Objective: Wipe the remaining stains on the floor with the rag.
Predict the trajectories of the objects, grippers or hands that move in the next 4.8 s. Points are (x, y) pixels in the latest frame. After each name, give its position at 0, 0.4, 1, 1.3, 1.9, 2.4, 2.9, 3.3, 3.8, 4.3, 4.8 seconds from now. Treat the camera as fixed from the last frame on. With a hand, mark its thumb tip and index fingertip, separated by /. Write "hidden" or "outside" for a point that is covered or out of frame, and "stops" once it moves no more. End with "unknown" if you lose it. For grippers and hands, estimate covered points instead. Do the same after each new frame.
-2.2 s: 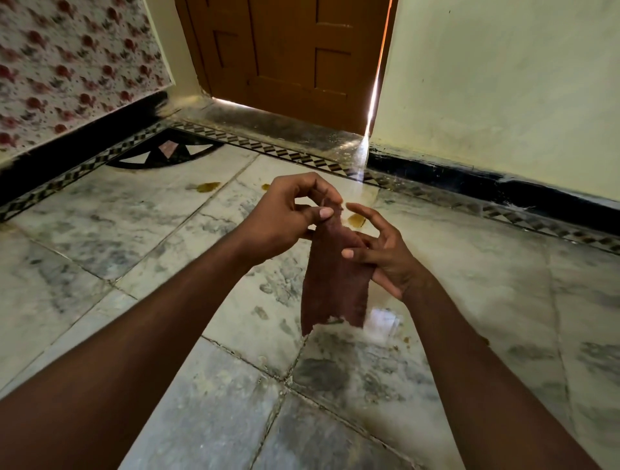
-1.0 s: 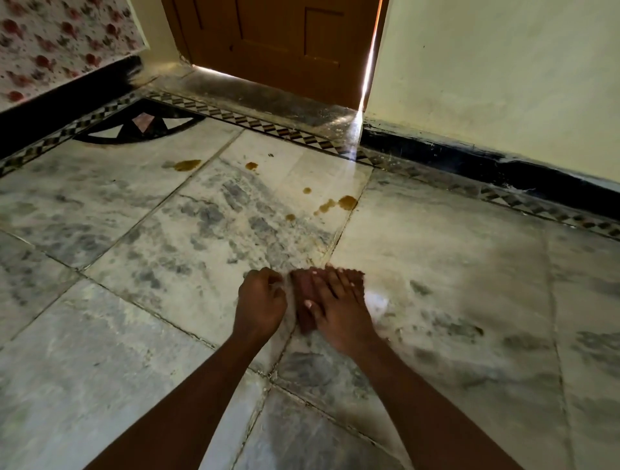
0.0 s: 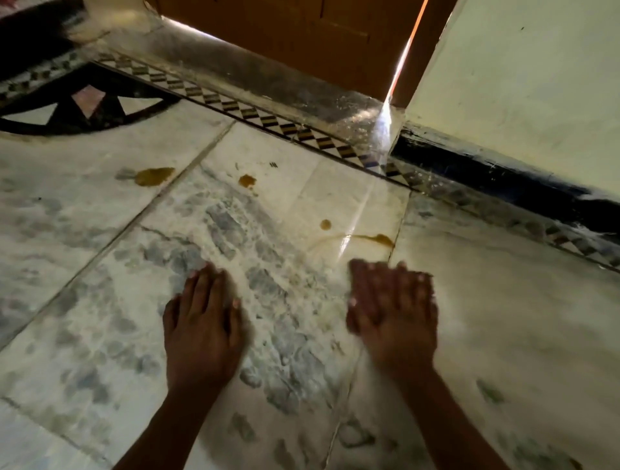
maroon rag: (386, 286) (370, 304) (282, 235) (258, 236) (196, 199) (152, 197) (129, 194) (146, 189) (113, 149) (123, 140) (123, 124)
left hand: (234, 304)/(219, 275) (229, 306)/(217, 276) (91, 282)/(74, 258) (90, 279)/(73, 257) (92, 279)/(74, 258) (92, 278)/(74, 255) (93, 279)/(75, 255) (96, 280)/(76, 255) (93, 276)/(77, 255) stops
right hand: (361, 299)/(379, 264) (342, 321)/(361, 284) (240, 247)/(261, 220) (229, 250)/(242, 216) (156, 209)/(180, 181) (112, 220)/(136, 182) (111, 203)/(107, 192) (169, 139)/(168, 164) (96, 174)/(103, 155) (106, 161)/(109, 139) (102, 136)/(111, 117)

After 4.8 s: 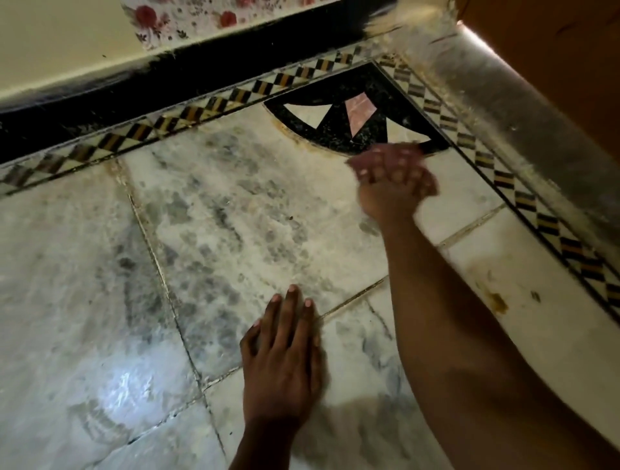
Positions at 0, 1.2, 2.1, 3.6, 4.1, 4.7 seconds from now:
maroon rag: (391, 167) (471, 291) (584, 413) outside outside outside
left hand: (314, 342)/(307, 302) (314, 344)/(306, 304) (340, 383)/(335, 331) (440, 440)/(437, 387) (440, 440)/(439, 388) (446, 446)/(441, 391)
right hand: (363, 170)/(378, 148) (447, 306)/(463, 273) (532, 401)/(555, 373) (585, 355)/(604, 337) outside outside

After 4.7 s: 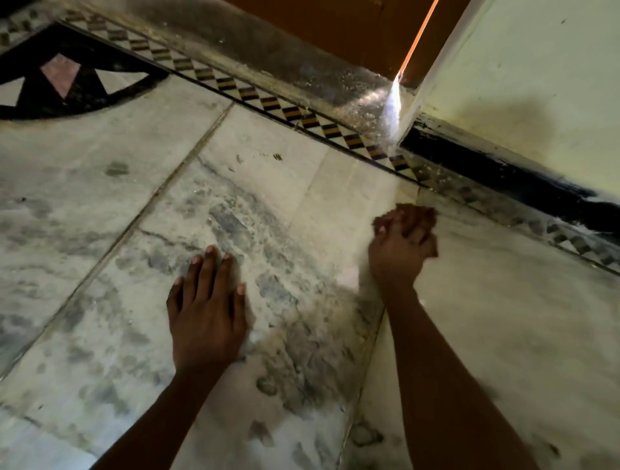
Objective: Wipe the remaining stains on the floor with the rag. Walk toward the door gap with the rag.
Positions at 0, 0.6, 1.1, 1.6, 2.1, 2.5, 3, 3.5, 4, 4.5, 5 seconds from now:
maroon rag: (407, 223) (275, 222) hidden hidden hidden hidden hidden hidden hidden hidden hidden
left hand: (238, 288)/(223, 256) (225, 233)/(229, 218) unknown
right hand: (383, 232)/(399, 219) (284, 227)/(272, 195) unknown

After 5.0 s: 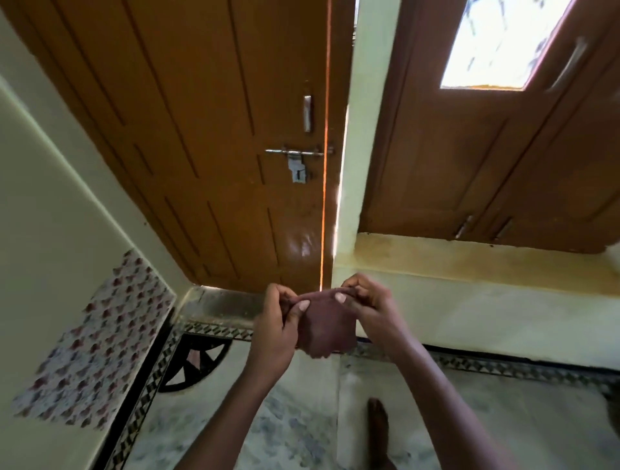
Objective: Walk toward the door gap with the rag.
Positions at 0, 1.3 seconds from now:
maroon rag: (325, 323) (375, 239)
left hand: (304, 299)/(295, 296) (372, 260)/(371, 247)
right hand: (340, 294)/(343, 296) (388, 236)/(386, 234)

